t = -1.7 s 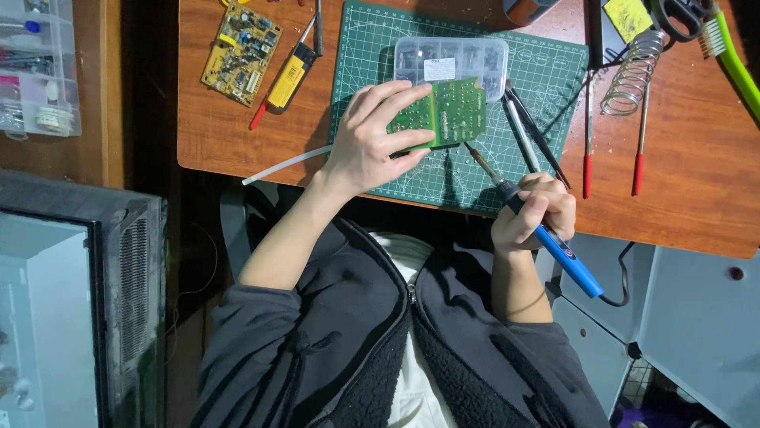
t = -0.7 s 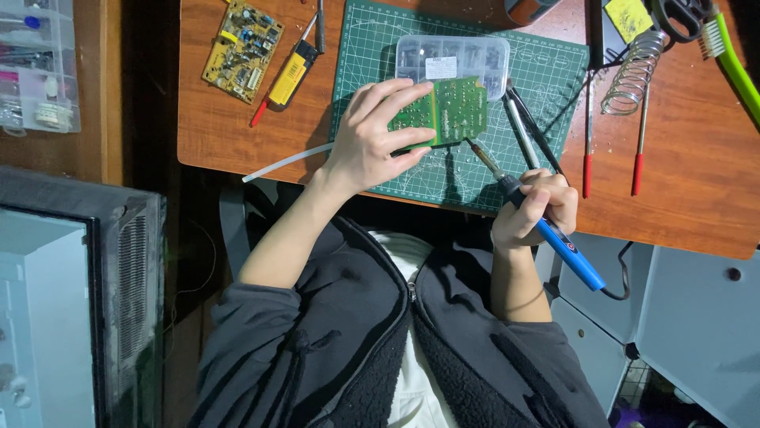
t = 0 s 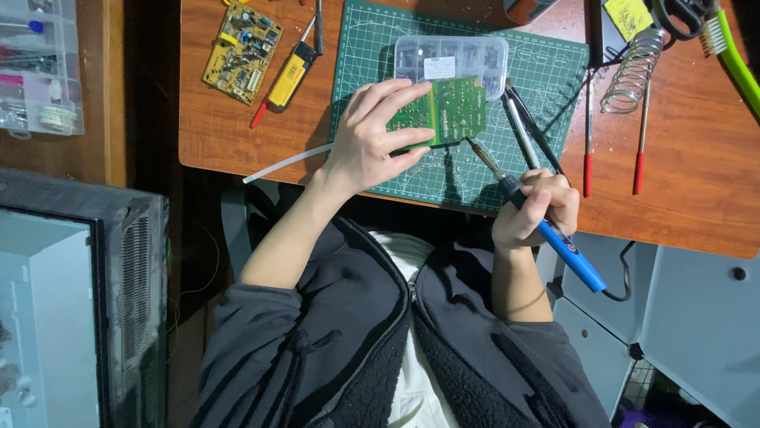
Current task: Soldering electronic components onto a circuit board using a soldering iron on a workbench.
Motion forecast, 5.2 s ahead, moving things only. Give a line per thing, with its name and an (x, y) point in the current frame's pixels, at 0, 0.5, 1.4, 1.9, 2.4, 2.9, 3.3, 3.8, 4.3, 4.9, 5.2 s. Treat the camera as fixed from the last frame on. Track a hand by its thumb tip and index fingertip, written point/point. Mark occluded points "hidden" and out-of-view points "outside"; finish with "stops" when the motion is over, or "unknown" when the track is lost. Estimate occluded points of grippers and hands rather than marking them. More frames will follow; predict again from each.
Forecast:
blue soldering iron: (536, 218) (539, 218) (545, 214) (558, 209) (546, 206) stops
right hand: (548, 192)/(532, 196) (551, 192)/(535, 195) (560, 192)/(545, 196) (565, 178)/(552, 192) (541, 176)/(536, 188) stops

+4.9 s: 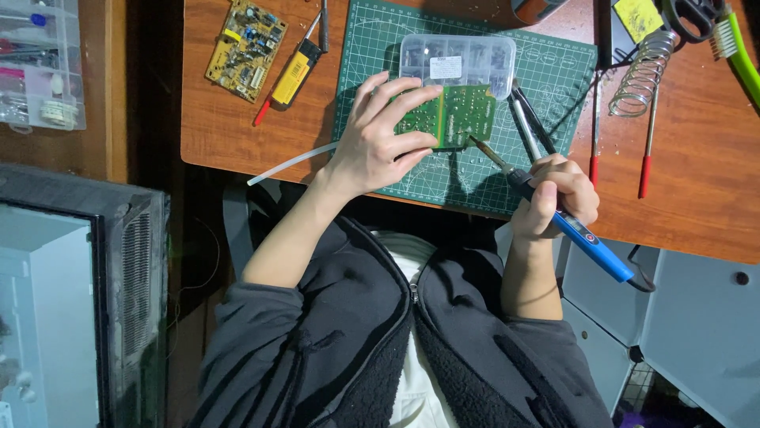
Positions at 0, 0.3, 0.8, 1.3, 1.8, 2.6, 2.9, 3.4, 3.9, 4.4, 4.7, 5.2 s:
blue soldering iron: (551, 209) (552, 209) (557, 208) (557, 206) (561, 206) (563, 210) (567, 212) (559, 211) (562, 212) (561, 207) (558, 207) (554, 208)
right hand: (548, 182)/(539, 189) (549, 182)/(540, 189) (555, 183)/(546, 190) (555, 178)/(545, 189) (564, 176)/(550, 186) (565, 178)/(554, 189) (569, 179)/(559, 193) (564, 178)/(553, 194) (570, 179)/(558, 194) (568, 173)/(553, 186) (560, 177)/(550, 191) (553, 179)/(544, 190)

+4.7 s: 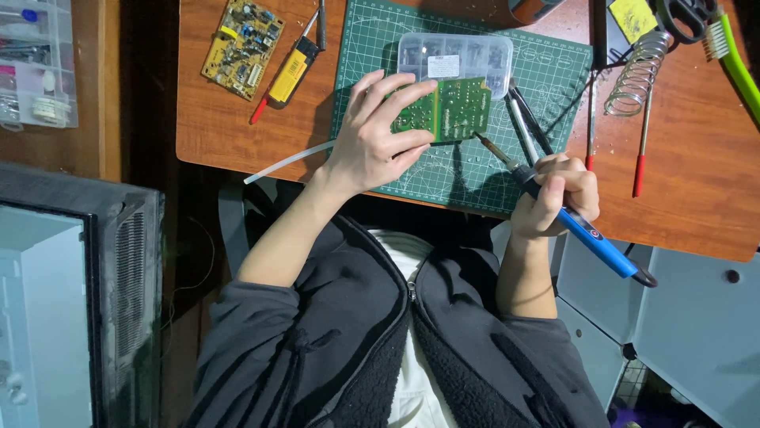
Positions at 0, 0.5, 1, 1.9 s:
right hand: (558, 175)/(547, 189) (551, 177)/(542, 188) (543, 181)/(538, 189) (545, 181)/(537, 188)

